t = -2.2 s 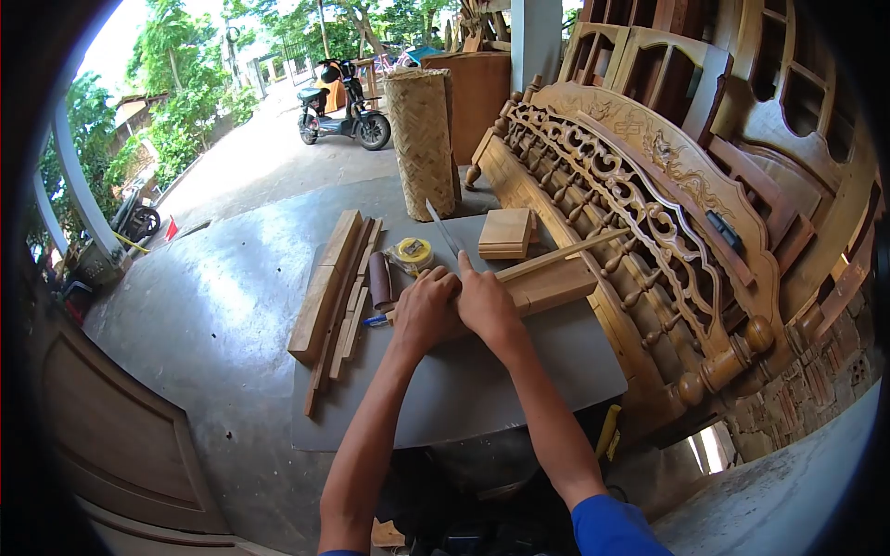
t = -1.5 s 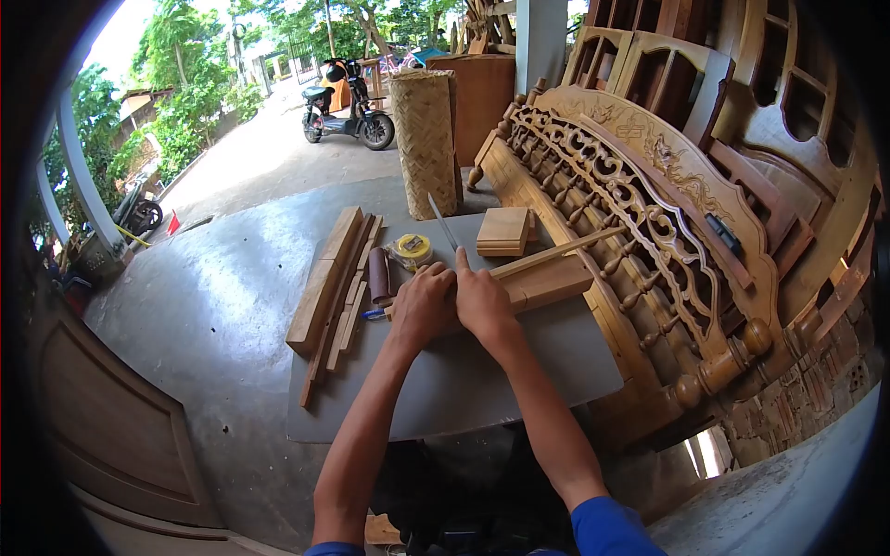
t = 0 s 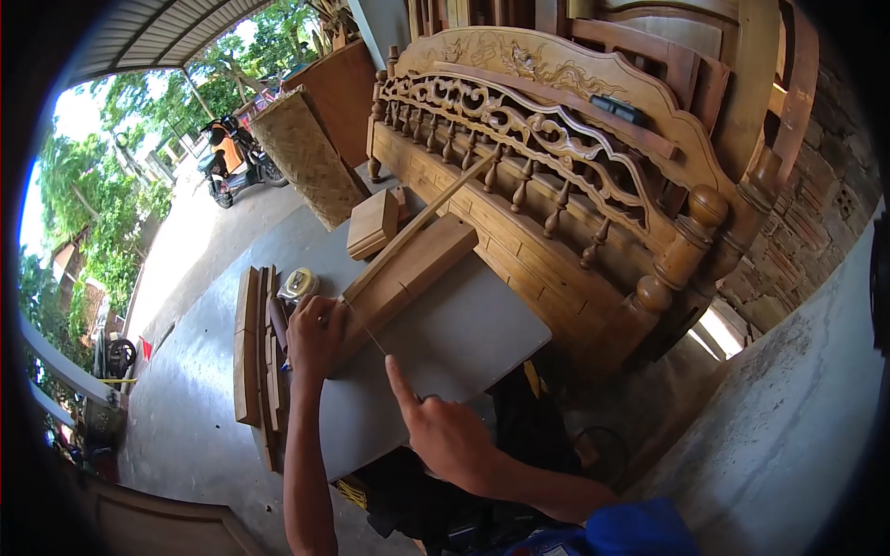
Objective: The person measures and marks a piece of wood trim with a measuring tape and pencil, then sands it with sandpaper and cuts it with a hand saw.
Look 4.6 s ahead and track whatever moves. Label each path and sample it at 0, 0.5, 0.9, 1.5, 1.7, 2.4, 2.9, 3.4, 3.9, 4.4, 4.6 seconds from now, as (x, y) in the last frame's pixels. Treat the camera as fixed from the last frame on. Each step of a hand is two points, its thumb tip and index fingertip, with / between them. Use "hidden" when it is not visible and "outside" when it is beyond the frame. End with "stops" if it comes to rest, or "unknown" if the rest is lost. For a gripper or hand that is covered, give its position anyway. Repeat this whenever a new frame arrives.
metal hand saw blade: (370, 335) (330, 289) (311, 268) (418, 258) (407, 215) (320, 277) (301, 307) stops
long thin light wood trim strip: (403, 234) (394, 248) (377, 260) (363, 276) (353, 291) (355, 315) (370, 285) (330, 294) (340, 294) (368, 279) (366, 282)
curled dark brown sandpaper: (278, 320) (278, 320) (278, 320) (278, 320) (278, 320) (278, 320) (279, 313) (143, 130) (385, 201) (409, 243) (413, 240)
left hand: (339, 305)/(334, 305) (339, 308)/(333, 309) (337, 309)/(331, 312) (334, 313)/(331, 314) (333, 338)/(329, 333) (339, 346)/(328, 343) (336, 354)/(327, 337) (288, 402)/(297, 407) (315, 339)/(311, 337) (337, 321)/(338, 320) (338, 323)/(339, 321)
right hand: (423, 420)/(400, 358) (376, 356)/(358, 307) (359, 322)/(342, 281) (500, 382)/(478, 325) (461, 314)/(459, 263) (335, 286)/(340, 261) (271, 329)/(278, 304) (130, 170)/(138, 127) (422, 200)/(366, 175) (406, 260)/(392, 234) (406, 261)/(401, 232)

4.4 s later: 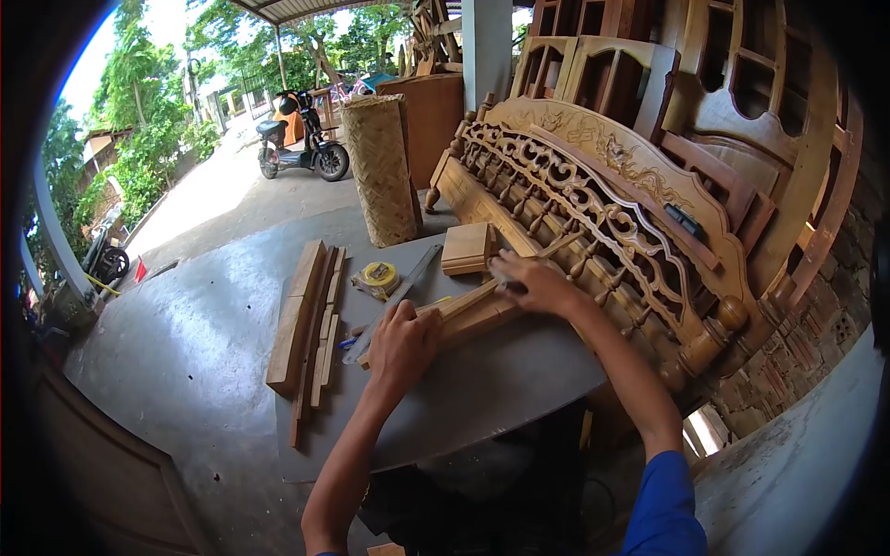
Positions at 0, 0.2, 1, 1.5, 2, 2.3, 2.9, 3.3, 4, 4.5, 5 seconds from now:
long thin light wood trim strip: (477, 293) (476, 295) (472, 298) (469, 297) (473, 299) (474, 297) (475, 300) (471, 301) (461, 308) (446, 319) (436, 322)
curled dark brown sandpaper: (509, 277) (512, 275) (533, 275) (535, 272) (546, 265) (538, 265) (536, 282) (534, 317) (598, 247) (575, 273) (560, 275)
right hand: (504, 290)/(495, 264) (505, 290)/(502, 264) (521, 275)/(515, 262) (528, 267)/(527, 261) (526, 280)/(522, 267) (532, 260)/(527, 248) (522, 305)/(508, 286) (524, 357)/(507, 328) (590, 232)/(598, 262) (553, 289)/(550, 263) (544, 286)/(543, 266)

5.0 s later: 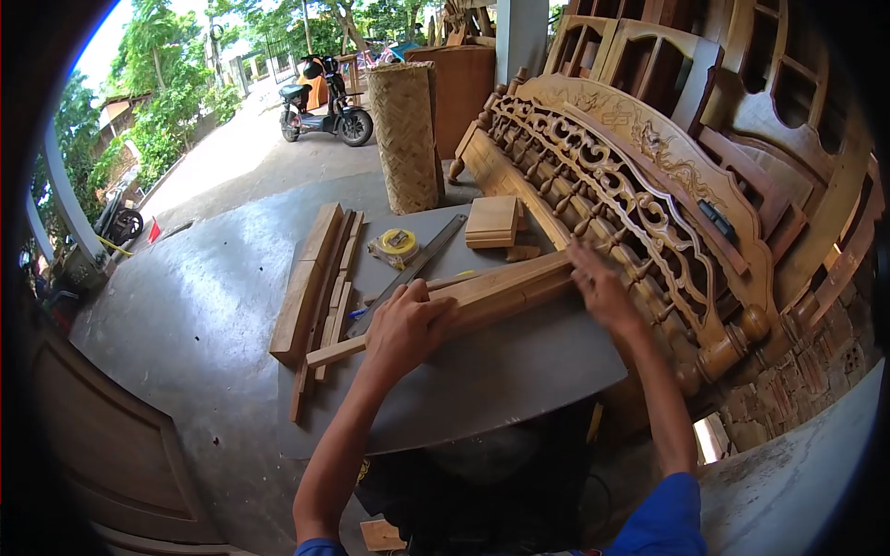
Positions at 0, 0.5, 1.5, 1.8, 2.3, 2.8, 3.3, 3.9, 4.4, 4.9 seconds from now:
long thin light wood trim strip: (456, 299) (466, 300) (467, 298) (465, 299) (462, 298) (464, 299) (443, 305) (431, 304) (426, 307) (422, 310)
curled dark brown sandpaper: (590, 260) (592, 263) (589, 253) (606, 252) (597, 244) (577, 261) (582, 263) (578, 257) (565, 247) (547, 259)
left hand: (452, 314)/(451, 301) (451, 308)/(451, 302) (454, 316)/(451, 308) (453, 316)/(451, 308) (454, 312)/(452, 304) (454, 312)/(451, 305) (435, 317)/(436, 311) (425, 313)/(419, 305) (524, 282)/(519, 262) (527, 278)/(526, 270)
right hand: (573, 271)/(573, 248) (571, 271)/(569, 249) (581, 249)/(576, 237) (596, 245)/(591, 236) (586, 238)/(585, 252) (571, 262)/(554, 257) (582, 246)/(571, 248) (578, 250)/(575, 232) (563, 242)/(570, 220) (548, 263)/(543, 246)

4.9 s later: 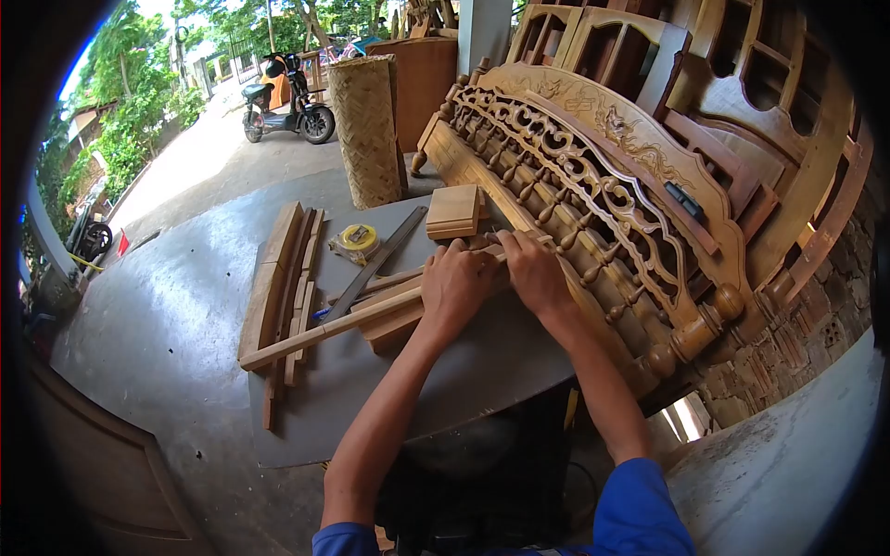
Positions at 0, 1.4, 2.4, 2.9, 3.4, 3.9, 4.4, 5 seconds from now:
curled dark brown sandpaper: (510, 247) (527, 227) (531, 255) (533, 253) (548, 240) stops
right hand: (511, 251)/(506, 234) (527, 229)/(536, 209) (532, 271)/(515, 237) (531, 265)/(514, 238) (545, 255)/(528, 225) (546, 255)/(536, 225) (539, 247)/(524, 224) (541, 260)/(520, 238)

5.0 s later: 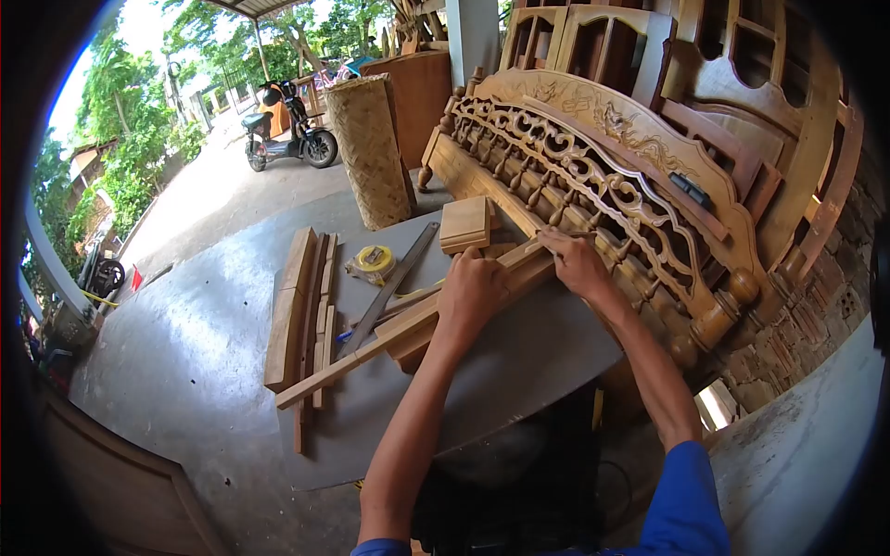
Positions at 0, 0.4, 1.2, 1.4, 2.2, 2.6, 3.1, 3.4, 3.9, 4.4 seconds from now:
long thin light wood trim strip: (414, 324) (415, 326) (398, 334) (391, 334) (402, 326) (402, 326) (399, 328) (425, 312) (427, 315) (441, 311)
curled dark brown sandpaper: (563, 242) (558, 240) (518, 240) (518, 242) (520, 237) (530, 236) (524, 239) (543, 231) (525, 251) (567, 225)
stack of square wood pieces: (464, 224) (464, 224) (464, 224) (464, 224) (425, 202) (440, 216) (457, 228) stops
left hand: (505, 274)/(500, 268) (503, 269)/(497, 267) (452, 316)/(445, 296) (427, 332)/(408, 312) (440, 205)/(408, 185) (451, 225)/(427, 197) (466, 303)/(452, 293) (489, 278)/(486, 280) stops
right hand: (556, 265)/(533, 245) (555, 255)/(538, 239) (519, 257)/(510, 231) (518, 260)/(510, 229) (514, 264)/(512, 236) (514, 265)/(511, 235) (516, 259)/(510, 236) (541, 248)/(533, 220) (523, 280)/(503, 253) (560, 240)/(550, 217)

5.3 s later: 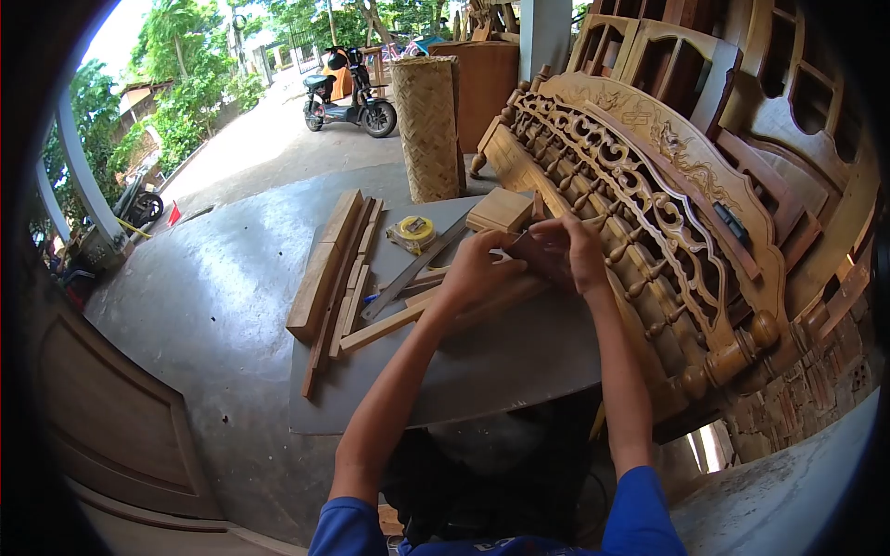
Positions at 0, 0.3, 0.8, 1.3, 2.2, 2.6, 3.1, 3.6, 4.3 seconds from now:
long thin light wood trim strip: (473, 285) (477, 286) (468, 286) (473, 279) (473, 279) (471, 279) (471, 281) (484, 275) (487, 272)
curled dark brown sandpaper: (541, 254) (533, 247) (535, 263) (438, 265) (502, 261) (493, 258) (366, 301) (418, 279) (442, 266)
left hand: (523, 261)/(517, 244) (521, 255)/(518, 245) (536, 282)/(521, 263) (456, 283)/(466, 263) (539, 296)/(537, 248) (537, 288)/(530, 244) (411, 336)/(403, 284) (457, 303)/(452, 262) (474, 306)/(485, 262)
right hand: (565, 214)/(541, 227) (580, 230)/(603, 220) (590, 224)/(598, 226) (598, 225)/(591, 235) (601, 232)/(591, 240) (600, 230)/(592, 239) (606, 229)/(590, 231) (609, 230)/(602, 232) (608, 231)/(602, 233)

